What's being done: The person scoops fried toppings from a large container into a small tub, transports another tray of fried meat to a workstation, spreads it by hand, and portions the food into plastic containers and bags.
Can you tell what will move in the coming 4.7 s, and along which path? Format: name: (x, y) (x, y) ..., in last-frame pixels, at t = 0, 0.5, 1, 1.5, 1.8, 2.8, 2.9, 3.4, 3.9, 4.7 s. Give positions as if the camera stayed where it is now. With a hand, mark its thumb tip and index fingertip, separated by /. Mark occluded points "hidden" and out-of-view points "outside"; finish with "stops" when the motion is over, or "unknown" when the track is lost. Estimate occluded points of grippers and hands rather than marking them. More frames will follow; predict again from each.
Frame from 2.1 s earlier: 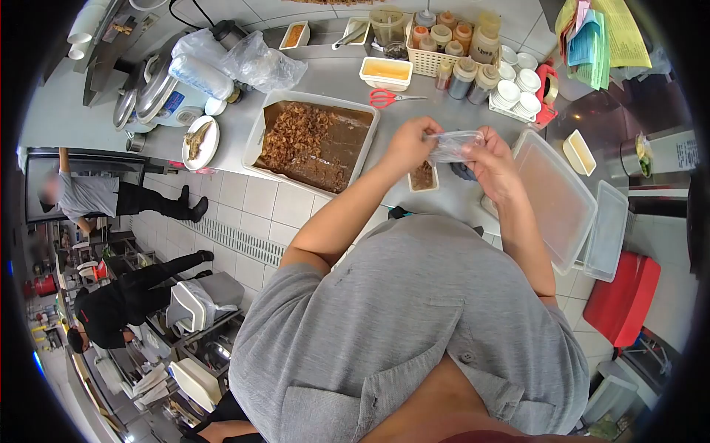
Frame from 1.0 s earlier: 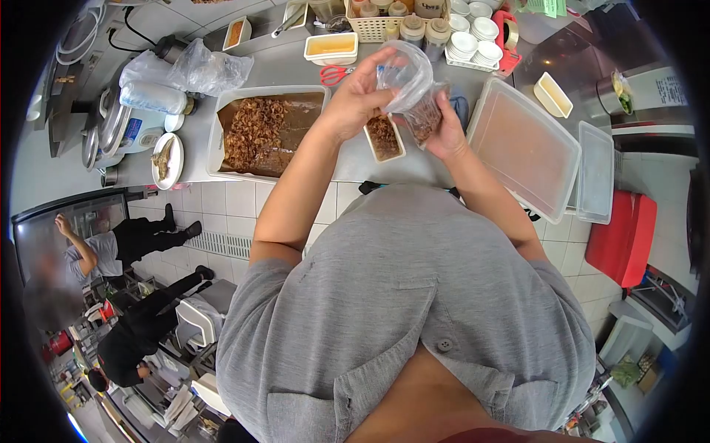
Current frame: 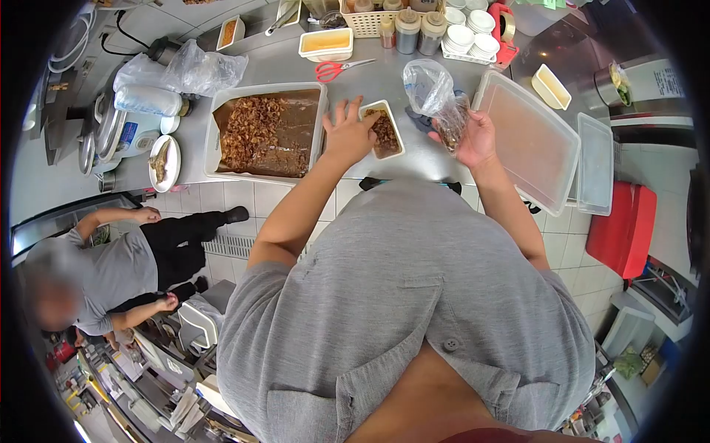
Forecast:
small clear plastic topping bag: (436, 100) (421, 120) (385, 117) (385, 127) (384, 124) (386, 144) (385, 157) (419, 102) (420, 100) (436, 89)
small white tub of brown fried topping: (383, 130) (382, 132) (384, 139) (365, 136) (365, 136) (365, 136) (365, 136) (373, 137) (378, 134) (377, 131)
left hand: (368, 134)/(374, 115) (371, 135)/(360, 103) (388, 147)/(389, 142) (362, 117)/(362, 112) (358, 104)/(358, 99) (344, 130)/(359, 109) (344, 136)/(358, 115) (357, 143)/(374, 130) (362, 139)/(374, 124) (365, 147)/(383, 117)
right hand: (472, 110)/(444, 101) (436, 118)/(427, 100) (400, 130)/(392, 101) (403, 149)/(393, 110) (414, 138)/(417, 121) (406, 152)/(405, 144) (406, 156)/(405, 149) (420, 113)/(421, 107) (423, 108)/(423, 104) (451, 102)/(447, 94)

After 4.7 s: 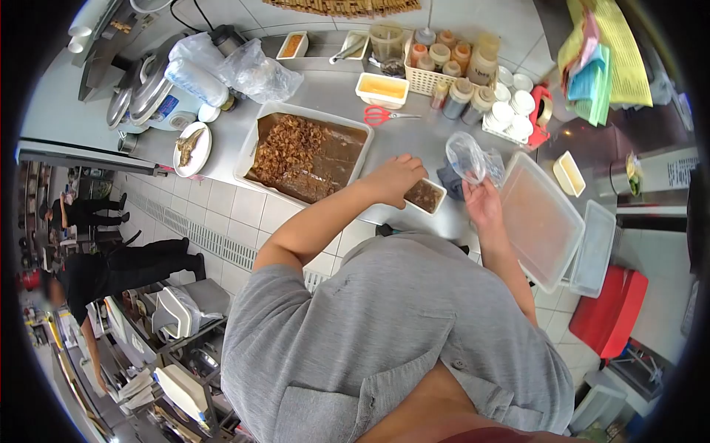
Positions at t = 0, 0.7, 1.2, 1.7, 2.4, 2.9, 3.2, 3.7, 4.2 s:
small clear plastic topping bag: (473, 162) (438, 158) (441, 152) (430, 152) (417, 130) (417, 130) (417, 130) (421, 136) (317, 124)
small white tub of brown fried topping: (423, 194) (293, 40) (261, 34) (297, 31) (311, 44) stops
left hand: (399, 199)/(422, 177) (298, 52)/(287, 44) (272, 39)/(253, 42) (300, 31)/(289, 37) (305, 63)/(294, 53) (267, 60)/(243, 54) (269, 52)/(257, 47) (299, 50)/(293, 47) (325, 106)/(330, 96)
right hand: (482, 176)/(480, 168) (456, 167)/(448, 161) (458, 164)/(451, 161) (448, 163)/(441, 161) (432, 162)/(431, 165) (409, 163)/(414, 150) (441, 152)/(450, 148) (439, 148)/(439, 148) (347, 126)/(344, 114)

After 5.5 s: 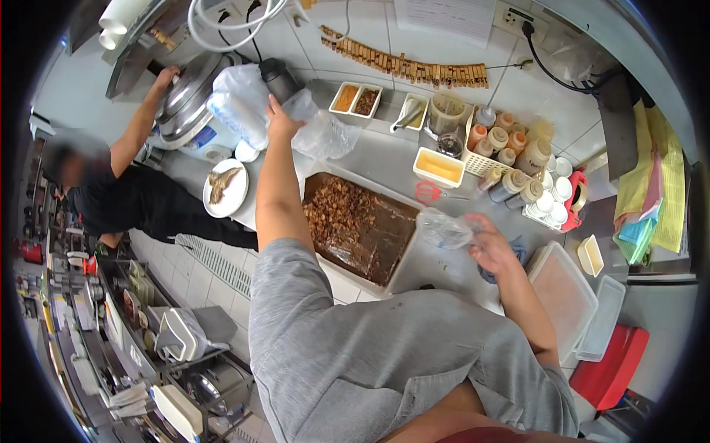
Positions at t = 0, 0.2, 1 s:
small clear plastic topping bag: (445, 229) (452, 210) hidden
large crumpled clear plastic bag: (318, 128) (332, 136) (468, 247)
left hand: (302, 119)/(274, 99) (317, 136)/(309, 125) (469, 308)/(485, 308)
right hand: (472, 237)/(466, 217) (480, 227)/(473, 214) (462, 256)/(462, 250)

